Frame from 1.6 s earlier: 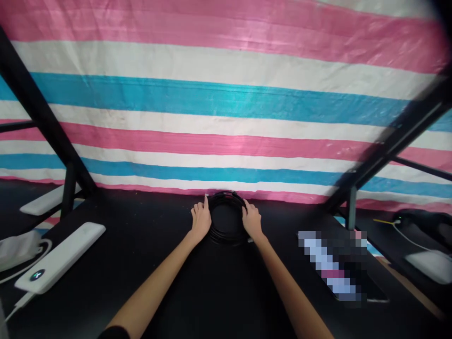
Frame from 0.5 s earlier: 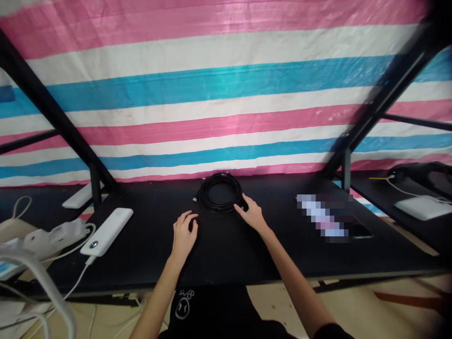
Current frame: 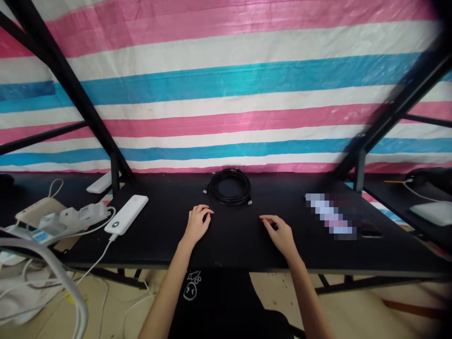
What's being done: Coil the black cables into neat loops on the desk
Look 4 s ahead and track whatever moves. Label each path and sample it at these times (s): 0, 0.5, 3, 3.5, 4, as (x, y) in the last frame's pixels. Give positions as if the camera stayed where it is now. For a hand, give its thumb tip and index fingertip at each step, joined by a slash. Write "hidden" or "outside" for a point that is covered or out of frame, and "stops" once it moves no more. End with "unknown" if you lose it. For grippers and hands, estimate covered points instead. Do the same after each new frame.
left hand: (209, 214)/(214, 214) (208, 213)/(213, 214) (182, 290)/(180, 277) (220, 269)/(217, 264) (199, 275)/(193, 263)
right hand: (266, 219)/(262, 218) (264, 220)/(260, 220) (202, 315)/(198, 296) (230, 292)/(228, 285) (242, 260)/(242, 251)

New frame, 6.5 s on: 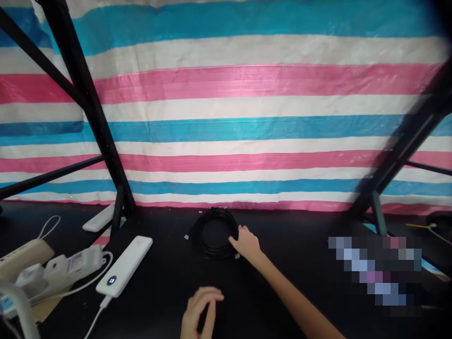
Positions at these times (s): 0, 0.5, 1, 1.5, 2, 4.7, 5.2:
black cable: (215, 233) (192, 235) (193, 234) (188, 235) (185, 222) hidden hidden
left hand: (212, 300)/(222, 300) (201, 254)/(200, 253) (189, 235)/(190, 228) (205, 251)/(203, 247) (181, 221)/(182, 220) unknown
right hand: (232, 237)/(238, 232) (236, 233)/(233, 226) (311, 288)/(296, 277) outside outside unknown

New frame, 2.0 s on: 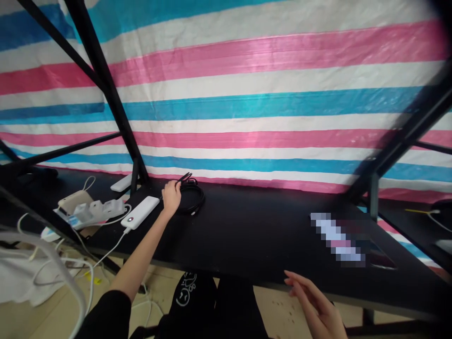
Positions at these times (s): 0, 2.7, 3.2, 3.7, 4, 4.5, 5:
black cable: (184, 186) hidden hidden (307, 161) (314, 159) (323, 118) (294, 137)

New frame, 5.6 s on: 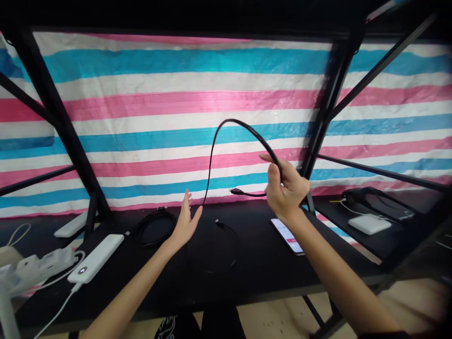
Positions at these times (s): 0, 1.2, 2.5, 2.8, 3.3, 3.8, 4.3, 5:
black cable: (212, 160) (204, 182) (168, 190) (173, 205) (213, 180) (212, 178) (211, 218) (210, 213)
left hand: (201, 208)/(186, 190) (193, 167)/(193, 162) (113, 160)/(120, 159) (111, 189)/(115, 196) (158, 256)/(168, 250) (198, 195)/(179, 172) (204, 191)/(202, 192) (205, 192)/(203, 189)
right hand: (274, 166)/(261, 156) (228, 159)/(221, 159) (222, 251)/(228, 245) (237, 236)/(236, 237) (246, 179)/(243, 181) (225, 166)/(228, 164) (202, 182)/(210, 186) (206, 183)/(214, 191)

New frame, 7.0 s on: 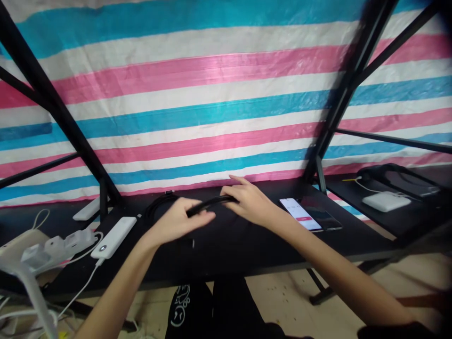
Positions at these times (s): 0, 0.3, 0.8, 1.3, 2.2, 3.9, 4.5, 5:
black cable: (212, 207) (219, 210) (226, 201) stops
black cable: (160, 210) (160, 210) (160, 210) (160, 210) hidden (148, 203) (151, 219) (149, 223)
black cable: hidden hidden hidden hidden hidden (148, 215) (151, 220) (153, 225)
left hand: (215, 213)/(208, 223) (200, 200)/(198, 195) (208, 212)/(212, 204) (209, 209)/(211, 200) unknown
right hand: (220, 204)/(216, 206) (232, 188)/(229, 192) (239, 190)/(239, 190) (233, 197)/(229, 192) (257, 219)/(257, 219) (240, 264)/(239, 261) (226, 267)/(225, 266) (172, 233)/(171, 230)

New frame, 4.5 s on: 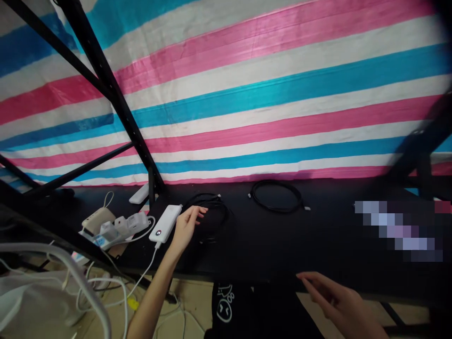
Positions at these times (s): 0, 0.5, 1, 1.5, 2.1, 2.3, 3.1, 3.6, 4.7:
black cable: (206, 213) (205, 218) (206, 215) (228, 184) (255, 165) (280, 139) (364, 159) (355, 175) (402, 199)
black cable: (206, 215) (205, 219) (201, 218) (223, 208) (227, 218) (218, 221) (208, 220) (204, 203) (204, 203)
left hand: (199, 207)/(207, 213) (204, 223)/(203, 213) (181, 231)/(184, 228) (216, 219)/(209, 207) (197, 199)/(206, 201) (193, 197)/(194, 199) (189, 213)/(186, 204) (265, 190)/(253, 174) (165, 196)/(158, 203)
right hand: (304, 284)/(296, 280) (232, 233)/(228, 228) (210, 232)/(208, 230) (233, 173)/(236, 181) (269, 150)/(265, 157) (310, 116)/(300, 125) (431, 111)/(416, 127) (384, 156)/(348, 155) (412, 154)/(414, 151)

